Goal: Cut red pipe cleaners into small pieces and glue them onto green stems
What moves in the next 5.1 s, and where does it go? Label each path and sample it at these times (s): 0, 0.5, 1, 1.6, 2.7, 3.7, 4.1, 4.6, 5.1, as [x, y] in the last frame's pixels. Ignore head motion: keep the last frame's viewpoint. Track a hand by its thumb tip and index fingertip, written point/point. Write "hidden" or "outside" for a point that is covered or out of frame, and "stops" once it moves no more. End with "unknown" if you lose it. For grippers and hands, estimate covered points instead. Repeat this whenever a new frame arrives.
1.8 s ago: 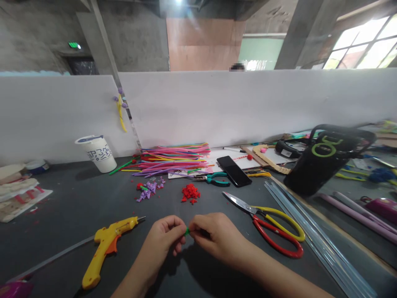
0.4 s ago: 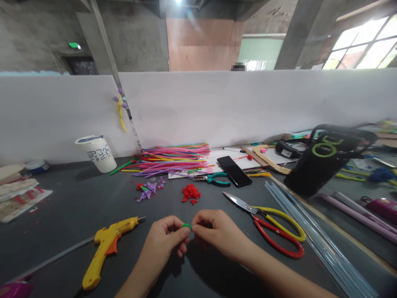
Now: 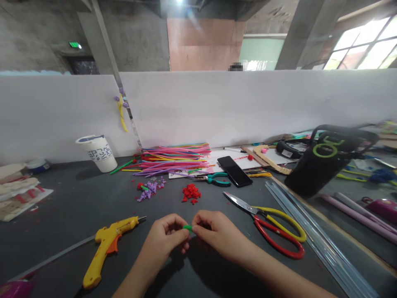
green pipe cleaner: [189, 228] [188, 228] [187, 228] [188, 242] [200, 219] [215, 196] [202, 229] [192, 232] [190, 224]
left hand: [192, 229]/[189, 232] [191, 229]/[186, 233] [186, 224]/[188, 232] [190, 232]/[184, 246] [181, 242]/[174, 247] [183, 229]/[179, 235] [198, 251]/[197, 250] [196, 240]/[192, 238] [195, 230]/[188, 232]
right hand: [195, 229]/[195, 236] [194, 230]/[193, 237] [196, 228]/[192, 234] [192, 232]/[192, 237] [206, 221]/[206, 227] [223, 195]/[221, 200] [208, 224]/[205, 228] [199, 228]/[197, 232] [196, 228]/[192, 231]

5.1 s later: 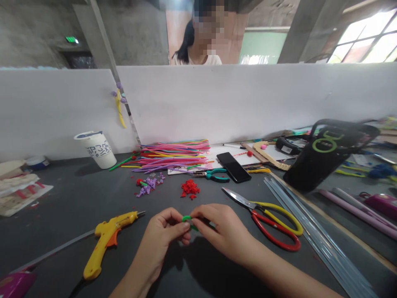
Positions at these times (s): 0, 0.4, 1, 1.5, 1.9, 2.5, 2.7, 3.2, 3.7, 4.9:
green pipe cleaner: [187, 219] [187, 217] [188, 218] [191, 221] [190, 227] [190, 224] [191, 229] [186, 219] [183, 248] [175, 210]
left hand: [193, 224]/[185, 225] [187, 217]/[179, 219] [192, 221]/[188, 225] [191, 224]/[190, 218] [190, 232]/[194, 235] [192, 228]/[196, 234] [193, 232]/[193, 246] [186, 217]/[187, 226] [184, 219]/[184, 228] [195, 231]/[191, 235]
right hand: [193, 221]/[190, 225] [191, 221]/[191, 229] [189, 220]/[193, 229] [194, 225]/[196, 232] [199, 229]/[202, 238] [199, 228]/[200, 236] [197, 230]/[198, 239] [191, 224]/[190, 230] [188, 231]/[185, 235] [192, 222]/[190, 220]

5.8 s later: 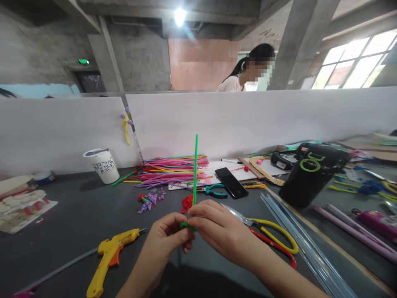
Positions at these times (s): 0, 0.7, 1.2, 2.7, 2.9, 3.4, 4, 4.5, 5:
green pipe cleaner: [195, 192] [193, 245] [189, 235] [183, 234] [230, 231] [185, 228] [185, 245] [186, 227] [227, 237]
left hand: [194, 230]/[192, 230] [195, 252]/[189, 255] [187, 239]/[184, 245] [180, 238]/[182, 243] [182, 253]/[186, 253] [183, 232]/[180, 232] [184, 249]/[186, 250] [184, 230]/[181, 234] [176, 251]/[182, 255]
right hand: [198, 228]/[185, 228] [199, 242]/[192, 247] [193, 237]/[189, 244] [189, 248]/[189, 251] [187, 250]/[188, 253] [187, 234]/[186, 243] [185, 242]/[187, 246] [188, 234]/[189, 243] [186, 251]/[185, 255]

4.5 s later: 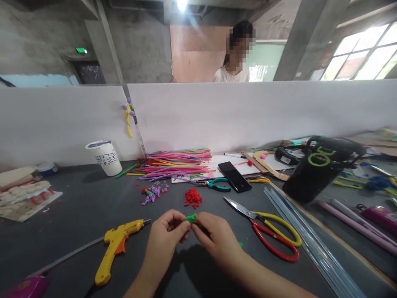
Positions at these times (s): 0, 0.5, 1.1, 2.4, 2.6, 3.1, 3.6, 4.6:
green pipe cleaner: [192, 219] [233, 229] [192, 219] [190, 217] [190, 222] [194, 226] [189, 215] [192, 222]
left hand: [190, 222]/[186, 225] [181, 241]/[187, 246] [189, 221]/[186, 227] [187, 222]/[186, 227] [182, 226]/[186, 232] [191, 226]/[194, 227] [186, 217]/[186, 215] [188, 222]/[185, 220]
right hand: [193, 225]/[194, 234] [191, 241]/[191, 245] [190, 224]/[191, 234] [196, 230]/[193, 234] [193, 238]/[189, 238] [194, 219]/[195, 222] [199, 212]/[193, 214] [205, 219]/[194, 215]

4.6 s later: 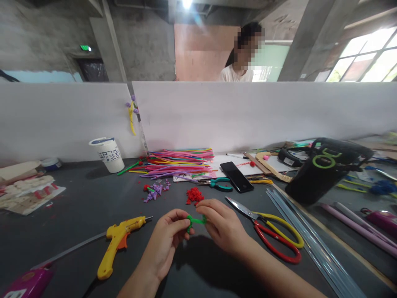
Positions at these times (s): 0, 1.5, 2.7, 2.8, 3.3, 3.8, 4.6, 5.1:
green pipe cleaner: [194, 220] [195, 232] [191, 226] [191, 226] [193, 234] [190, 226] [192, 227] [188, 216]
left hand: [191, 220]/[187, 218] [194, 222]/[193, 222] [188, 218]/[187, 217] [188, 218]/[188, 217] [190, 223]/[196, 226] [187, 219]/[191, 220] [196, 225]/[193, 222] [189, 219]/[187, 214]
right hand: [207, 217]/[196, 214] [199, 224]/[192, 228] [195, 227]/[197, 219] [195, 228]/[198, 220] [194, 226]/[200, 220] [193, 222]/[194, 228] [199, 225]/[198, 230] [205, 223]/[196, 222]

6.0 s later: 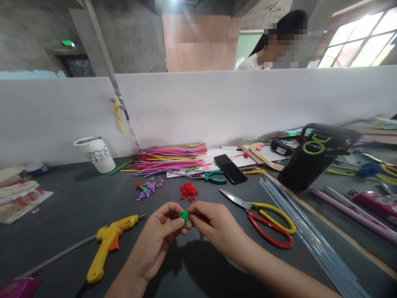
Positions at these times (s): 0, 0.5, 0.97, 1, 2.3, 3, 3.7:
left hand: [187, 220]/[184, 215] [188, 222]/[183, 215] [185, 219]/[184, 214] [185, 220]/[184, 213] [181, 219]/[182, 212] [188, 223]/[183, 212] [181, 214]/[179, 208]
right hand: [192, 219]/[187, 223] [196, 212]/[191, 215] [197, 219]/[195, 223] [197, 219]/[193, 221] [191, 225]/[191, 230] [190, 218]/[192, 221] [194, 221]/[191, 221]

